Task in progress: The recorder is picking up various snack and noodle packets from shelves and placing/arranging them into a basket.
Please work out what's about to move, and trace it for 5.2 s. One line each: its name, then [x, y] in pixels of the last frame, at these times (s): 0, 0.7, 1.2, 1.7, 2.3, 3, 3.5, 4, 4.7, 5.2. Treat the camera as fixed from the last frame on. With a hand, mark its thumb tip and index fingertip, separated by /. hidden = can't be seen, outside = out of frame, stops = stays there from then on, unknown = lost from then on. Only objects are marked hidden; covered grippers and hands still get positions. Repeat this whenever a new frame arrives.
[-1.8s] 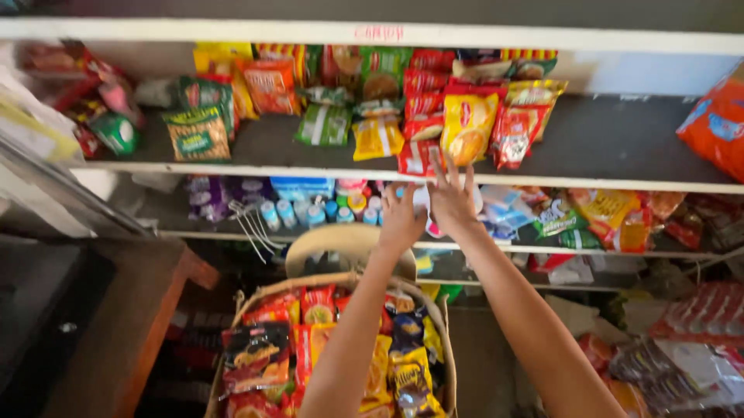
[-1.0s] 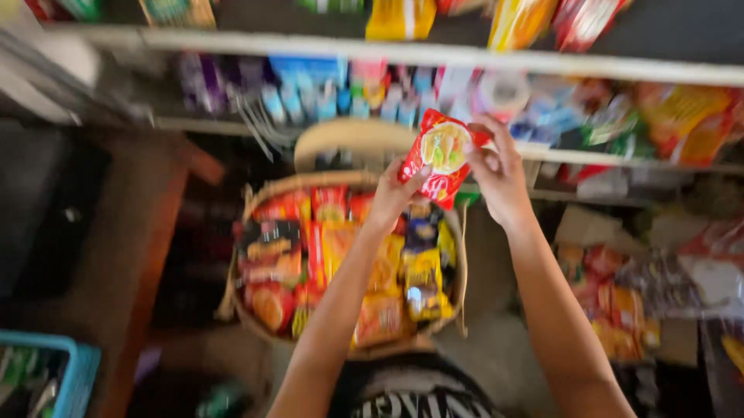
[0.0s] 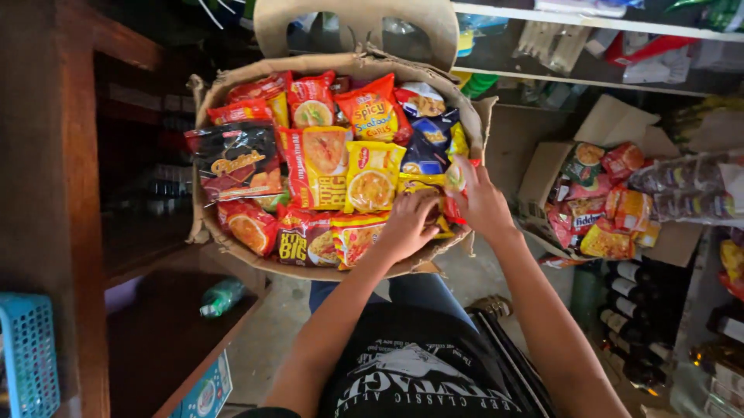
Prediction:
yellow instant noodle packet: outside outside outside outside outside [427, 144] [421, 154] stops
green peanut snack packet: outside outside outside outside outside outside outside outside outside [343, 145]
left hand: [437, 232]/[437, 200] [422, 234]/[431, 216] [448, 131]/[457, 98] outside [430, 31]/[411, 8] [409, 196]/[406, 157] [299, 50]/outside outside outside [354, 147]/[332, 127]
right hand: [450, 190]/[460, 157] [419, 231]/[426, 190] [461, 122]/[456, 84] outside [544, 7]/outside [416, 188]/[414, 154] [348, 88]/[329, 55] outside outside [368, 136]/[384, 121]

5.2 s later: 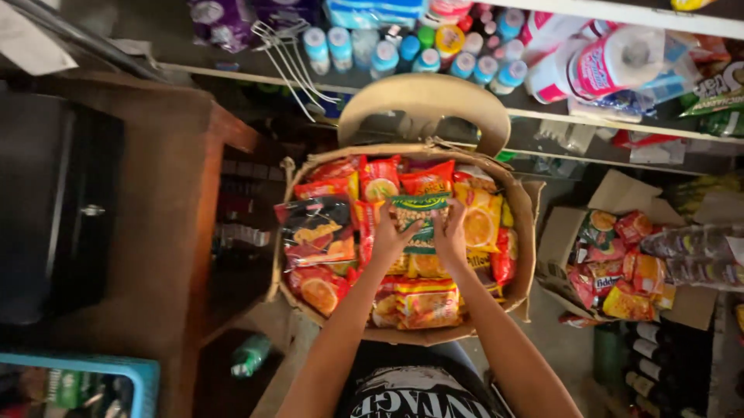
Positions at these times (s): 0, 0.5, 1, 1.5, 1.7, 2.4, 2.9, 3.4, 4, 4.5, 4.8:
green peanut snack packet: [418, 222] [423, 196] [422, 244] stops
dark green pancit canton packet: outside outside outside outside outside outside outside outside [325, 108] [427, 219] [412, 183]
left hand: [422, 221]/[398, 202] [418, 245]/[414, 215] [363, 168]/[356, 128] outside outside outside outside outside [334, 129]/[317, 100] [420, 238]/[408, 225] [403, 218]/[384, 194]
right hand: [434, 212]/[446, 199] [421, 241]/[420, 217] [371, 168]/[361, 145] outside outside outside outside outside [405, 119]/[397, 86] [437, 228]/[449, 203] [425, 214]/[433, 185]

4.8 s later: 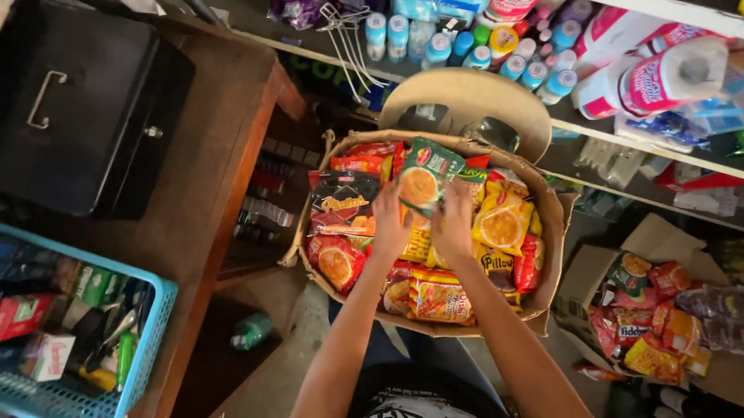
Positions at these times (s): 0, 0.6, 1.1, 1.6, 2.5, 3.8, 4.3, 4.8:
dark green pancit canton packet: [427, 178] [405, 199] stops
red instant noodle packet: outside outside outside [404, 127] [496, 184] hidden [496, 201] [496, 201]
yellow instant noodle packet: outside outside outside outside hidden outside [439, 171] [507, 228]
left hand: [413, 210]/[398, 184] [400, 160]/[398, 114] [340, 47]/outside [401, 143]/[404, 126] [460, 268]/[455, 230] [278, 85]/[330, 78] [421, 183]/[422, 168] [481, 269]/[479, 233]
right hand: [434, 210]/[446, 184] [409, 157]/[398, 130] [368, 25]/outside [413, 156]/[428, 110] [471, 219]/[476, 189] outside [435, 182]/[483, 148] [507, 237]/[528, 213]

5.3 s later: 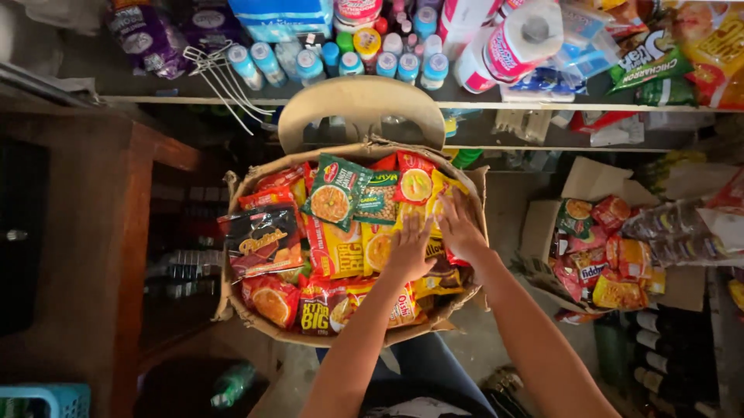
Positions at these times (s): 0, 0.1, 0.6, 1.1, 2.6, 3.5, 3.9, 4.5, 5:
dark green pancit canton packet: [336, 192] [336, 192] [336, 192] [336, 192] [336, 192] [336, 192] [336, 192] [342, 186] [322, 183]
yellow instant noodle packet: [450, 203] [452, 203] [469, 202] stops
yellow Ding Dong snack packet: outside outside outside outside [399, 215] [392, 211] [391, 207] [391, 206] [386, 193]
left hand: [436, 262]/[429, 216] [433, 263]/[427, 216] [335, 145]/[310, 94] [249, 97]/[216, 50] [381, 244]/[374, 231] [389, 271]/[376, 232] [385, 269]/[374, 229] [351, 194]/[324, 186] [343, 222]/[325, 184]
right hand: [440, 216]/[441, 194] [442, 219]/[442, 196] [336, 124]/[315, 88] outside [399, 221]/[403, 189] [388, 249]/[383, 219] [386, 248]/[382, 217] [381, 242]/[382, 212] [385, 228]/[376, 205]

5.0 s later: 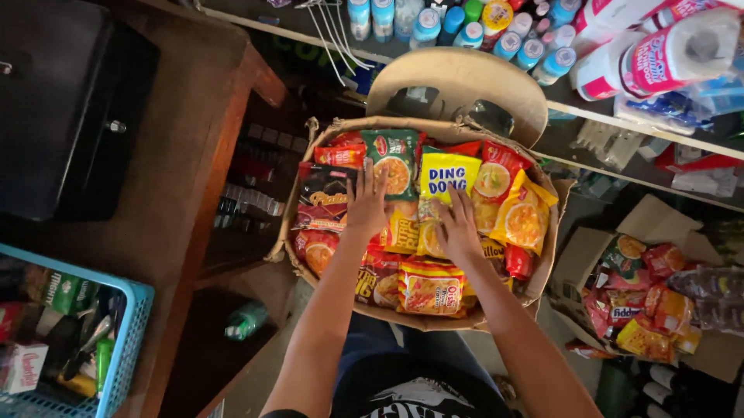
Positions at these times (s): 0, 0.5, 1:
dark green pancit canton packet: [391, 164] [389, 165] [398, 205]
yellow Ding Dong snack packet: [448, 188] [439, 166] [449, 208]
left hand: [391, 205]/[385, 162] [391, 204]/[387, 163] [432, 149]/[436, 86]
right hand: [437, 223]/[435, 198] [423, 206]/[415, 170] [461, 124]/[454, 86]

